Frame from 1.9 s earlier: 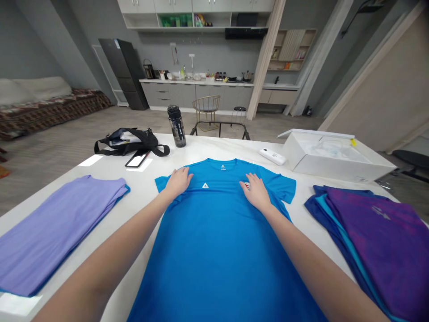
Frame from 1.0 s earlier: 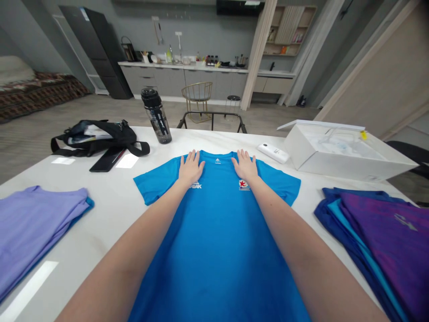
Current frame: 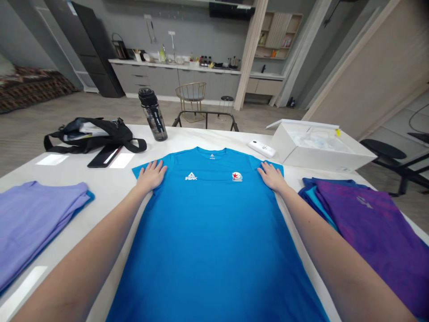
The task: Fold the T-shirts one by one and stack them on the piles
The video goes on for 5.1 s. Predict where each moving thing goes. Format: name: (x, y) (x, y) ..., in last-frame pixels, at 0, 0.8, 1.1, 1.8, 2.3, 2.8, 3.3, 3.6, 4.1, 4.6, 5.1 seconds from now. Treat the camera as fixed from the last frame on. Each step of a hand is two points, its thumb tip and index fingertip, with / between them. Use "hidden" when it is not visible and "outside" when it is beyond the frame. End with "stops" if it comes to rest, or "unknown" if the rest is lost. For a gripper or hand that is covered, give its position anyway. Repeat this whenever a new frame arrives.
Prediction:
bright blue T-shirt: (213, 225) (213, 225) (213, 225) (213, 225) (213, 225) (213, 225) (222, 267) outside outside (214, 266) (216, 262)
left hand: (165, 167)/(161, 161) (195, 201)/(191, 187) (204, 226)/(200, 204) (217, 306)/(215, 265) outside outside outside outside outside outside outside
right hand: (259, 168)/(262, 163) (247, 193)/(253, 183) (233, 227)/(235, 206) (241, 307)/(237, 264) outside/(287, 318) outside outside outside outside (281, 177)/(287, 177) (273, 172)/(275, 171)

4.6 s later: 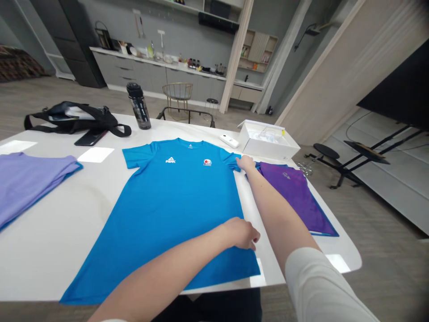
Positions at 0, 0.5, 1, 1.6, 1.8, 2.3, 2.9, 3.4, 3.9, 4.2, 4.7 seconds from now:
bright blue T-shirt: (180, 206) (181, 204) (173, 210) (163, 210) (162, 211) (178, 208) (183, 198) (180, 199) (180, 199) (180, 198) (176, 198)
left hand: (256, 250)/(255, 242) (265, 252)/(250, 254) (216, 249)/(219, 246) (195, 271)/(203, 253) (195, 271)/(203, 252) (177, 184)/(179, 179) (188, 146)/(187, 146) (181, 150)/(179, 145) (179, 151)/(180, 148) (182, 149)/(184, 146) (203, 158)/(204, 152)
right hand: (237, 158)/(242, 159) (234, 156)/(235, 156) (223, 140)/(224, 140) (190, 140)/(191, 142) (193, 140)/(193, 141) (204, 157)/(206, 153) (202, 161)/(209, 153) (201, 161)/(207, 155) (201, 162)/(207, 154) (201, 162)/(208, 155) (196, 174)/(202, 166)

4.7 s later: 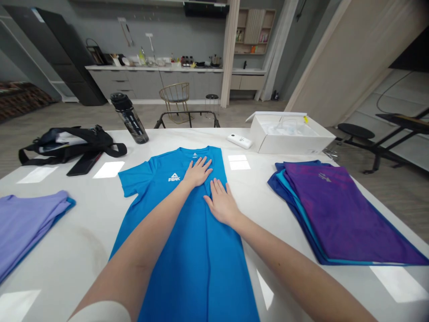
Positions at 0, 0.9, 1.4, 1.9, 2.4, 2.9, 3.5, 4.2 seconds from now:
bright blue T-shirt: (193, 222) (193, 222) (179, 231) (177, 235) (178, 236) (192, 225) (188, 222) (184, 236)
left hand: (211, 170)/(211, 162) (232, 273)/(237, 246) outside outside (195, 268)/(202, 262) (191, 164)/(185, 162) (181, 154)/(181, 151) (184, 168)/(183, 163)
right hand: (205, 195)/(212, 181) outside/(219, 317) outside outside outside (214, 245)/(212, 240) (208, 233)/(206, 221) outside

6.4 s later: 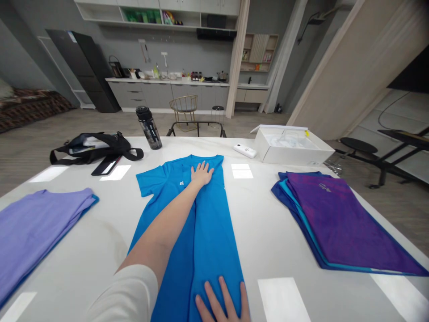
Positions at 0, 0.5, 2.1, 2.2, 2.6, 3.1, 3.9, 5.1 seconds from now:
bright blue T-shirt: (194, 228) (194, 228) (186, 233) (189, 232) (194, 230) (206, 228) (207, 235) (207, 230)
left hand: (213, 169)/(209, 164) (184, 169)/(181, 164) (159, 196)/(159, 194) (160, 196)/(159, 195) (168, 187)/(169, 188) (189, 199)/(189, 195) (173, 272)/(177, 257) outside

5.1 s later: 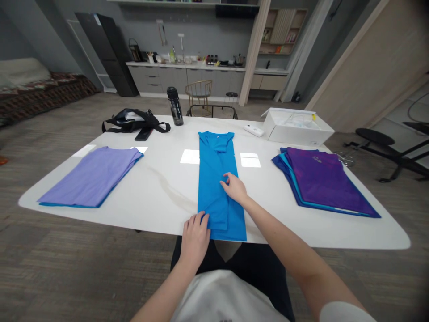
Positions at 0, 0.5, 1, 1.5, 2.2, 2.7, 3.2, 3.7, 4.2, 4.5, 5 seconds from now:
bright blue T-shirt: (219, 181) (219, 181) (220, 181) (220, 187) (220, 184) (220, 182) (221, 186) (221, 179) (221, 171) (220, 153) (217, 153)
left hand: (204, 226)/(209, 215) (203, 232)/(213, 224) (206, 232)/(210, 225) (198, 236)/(206, 228) (200, 243)/(209, 231) (209, 235)/(223, 223) (214, 245)/(224, 241) (208, 219)/(211, 217) (215, 176)/(214, 177) (214, 143)/(214, 145) (208, 133)/(209, 133)
right hand: (222, 181)/(224, 177) (223, 192)/(222, 187) (223, 224)/(223, 216) (229, 222)/(229, 220) (231, 227)/(228, 224) (234, 241)/(223, 228) (238, 247)/(225, 241) (236, 220)/(228, 215) (234, 179)/(230, 181) (230, 144)/(227, 147) (221, 135)/(221, 134)

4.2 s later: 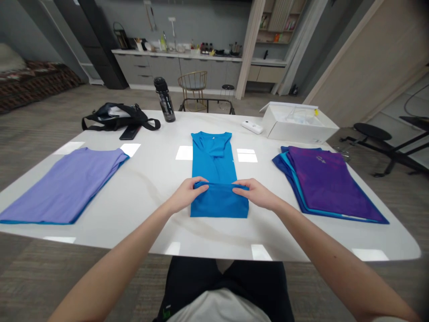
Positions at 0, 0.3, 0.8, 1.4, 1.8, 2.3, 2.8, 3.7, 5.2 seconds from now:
bright blue T-shirt: (217, 179) (215, 158) (213, 154) (213, 154) (213, 154) (213, 154) (213, 154) (213, 154) (213, 161)
left hand: (209, 185)/(210, 185) (208, 145)/(209, 146) (203, 131)/(204, 131) (211, 139)/(209, 134) (210, 141)/(212, 142) (212, 153)/(212, 148) (210, 170)/(207, 161) (205, 177)/(205, 167) (203, 138)/(198, 137)
right hand: (233, 189)/(227, 189) (227, 146)/(224, 149) (217, 133)/(217, 132) (215, 137)/(218, 133) (218, 137)/(216, 136) (217, 150)/(215, 147) (219, 169)/(221, 160) (227, 179)/(230, 167) (223, 140)/(227, 139)

